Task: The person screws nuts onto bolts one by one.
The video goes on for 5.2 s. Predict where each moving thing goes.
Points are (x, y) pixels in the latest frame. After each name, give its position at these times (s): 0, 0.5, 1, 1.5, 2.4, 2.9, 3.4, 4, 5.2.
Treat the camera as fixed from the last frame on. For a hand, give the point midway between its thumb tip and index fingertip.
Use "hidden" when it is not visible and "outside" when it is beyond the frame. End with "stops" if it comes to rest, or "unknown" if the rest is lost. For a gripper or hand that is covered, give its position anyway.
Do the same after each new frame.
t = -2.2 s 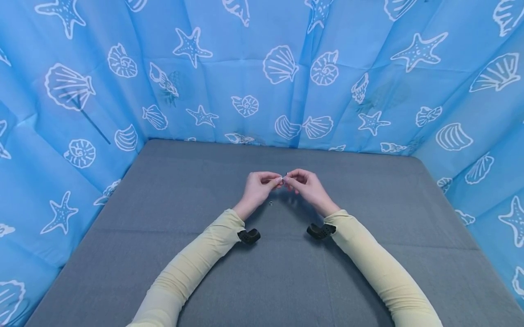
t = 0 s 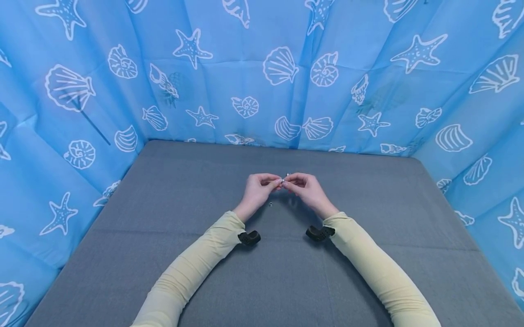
small silver bolt: (283, 181) (282, 180) (282, 180) (283, 181) (302, 188) (296, 183) (295, 182) (293, 182) hidden
small silver nut: (282, 181) (282, 180) (281, 180) (281, 181) (300, 188) (294, 183) (292, 182) (291, 182) hidden
left hand: (286, 180) (286, 179) (286, 179) (286, 179) (303, 187) (298, 180) (297, 181) (294, 180) (259, 184)
right hand: (288, 182) (287, 181) (287, 181) (288, 181) (310, 188) (305, 182) (303, 181) (303, 181) (285, 192)

